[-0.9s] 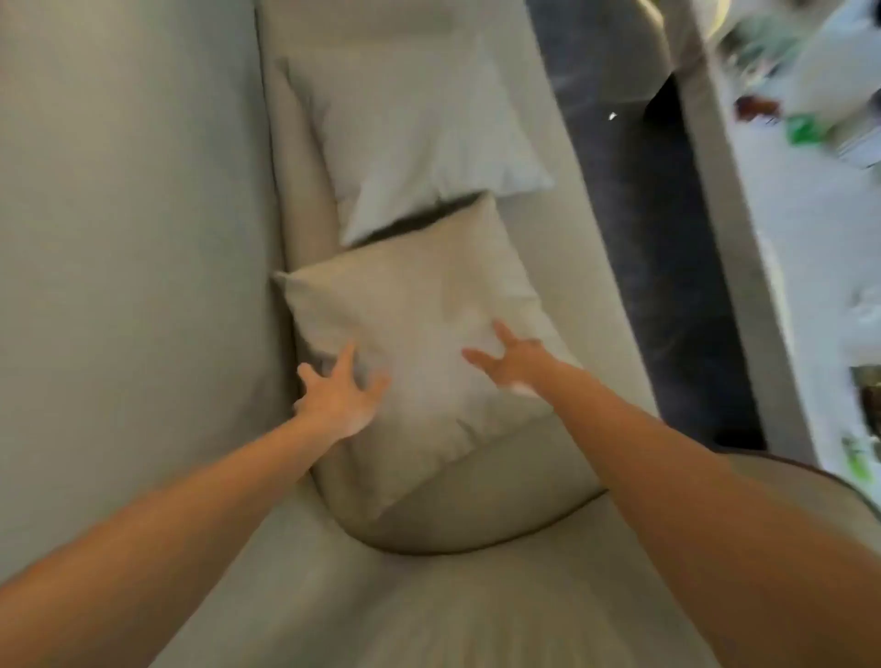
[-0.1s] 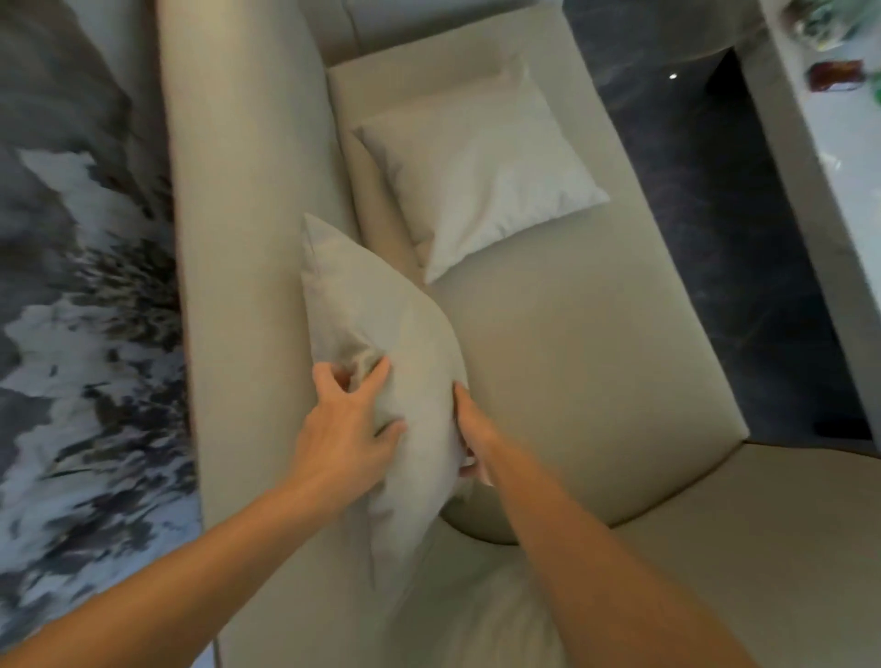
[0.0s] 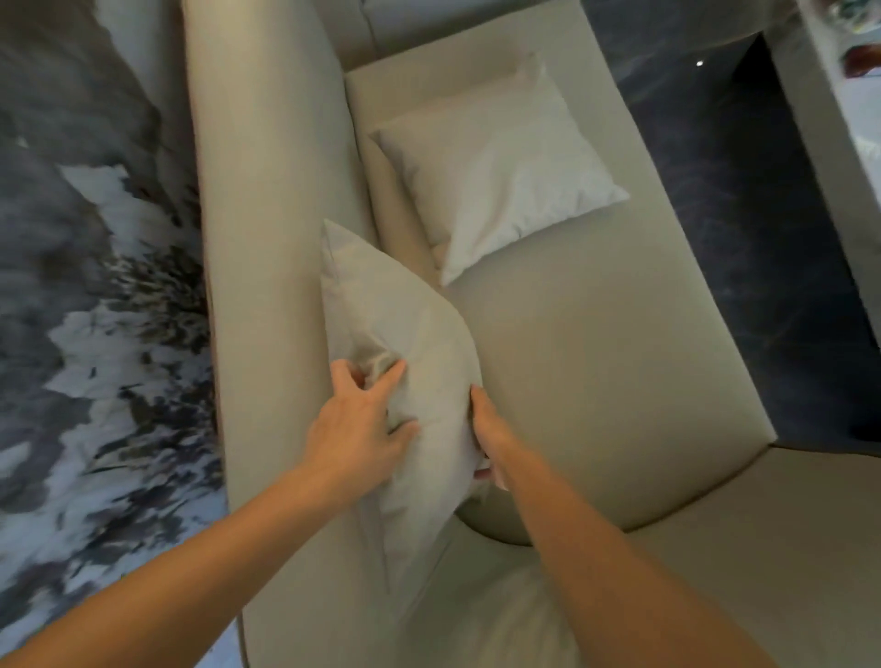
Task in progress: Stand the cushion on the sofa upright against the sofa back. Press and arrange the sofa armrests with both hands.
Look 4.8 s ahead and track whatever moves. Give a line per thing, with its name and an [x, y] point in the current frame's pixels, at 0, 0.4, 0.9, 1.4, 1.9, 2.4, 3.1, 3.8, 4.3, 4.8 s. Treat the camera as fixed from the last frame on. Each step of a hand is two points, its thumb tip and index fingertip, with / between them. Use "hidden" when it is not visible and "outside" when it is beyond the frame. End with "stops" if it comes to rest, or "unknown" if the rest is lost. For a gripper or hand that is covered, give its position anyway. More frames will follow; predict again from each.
light grey square cushion: [406, 393] [405, 338] stops
light grey square cushion: [496, 165] [496, 165] [485, 174] [407, 70] [348, 97] [334, 59] stops
beige sofa section with curved armrest: [571, 358] [571, 358] [571, 358] [571, 358] [571, 358] [571, 358] [538, 596] [482, 510] [437, 479] [386, 437]
left hand: [418, 422]/[400, 363] [452, 246]/[446, 245] [467, 208]/[420, 201] [388, 91]/[386, 68] [304, 170]/[313, 137] [321, 516]/[310, 463] outside/[359, 645] [353, 627]/[295, 559] [304, 592]/[259, 520] [231, 510]/[208, 450]
right hand: [470, 383]/[466, 401] [530, 253]/[526, 260] [494, 195]/[536, 172] [426, 136]/[436, 151] [353, 172]/[357, 181] [530, 550]/[539, 532] outside outside/[500, 596] [397, 645]/[429, 570] [336, 568]/[377, 508]

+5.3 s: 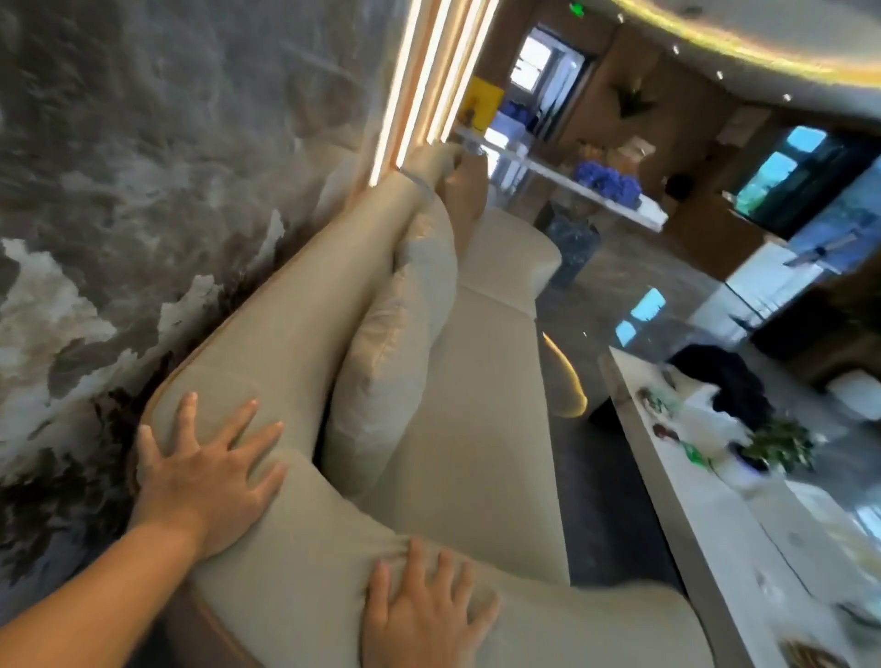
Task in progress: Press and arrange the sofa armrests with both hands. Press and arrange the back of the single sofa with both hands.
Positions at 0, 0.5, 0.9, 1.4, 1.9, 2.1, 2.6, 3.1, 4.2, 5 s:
beige sofa section with curved armrest: [447, 461] outside stops
left hand: [283, 460]/[279, 420] outside unknown
right hand: [381, 559]/[411, 535] outside unknown

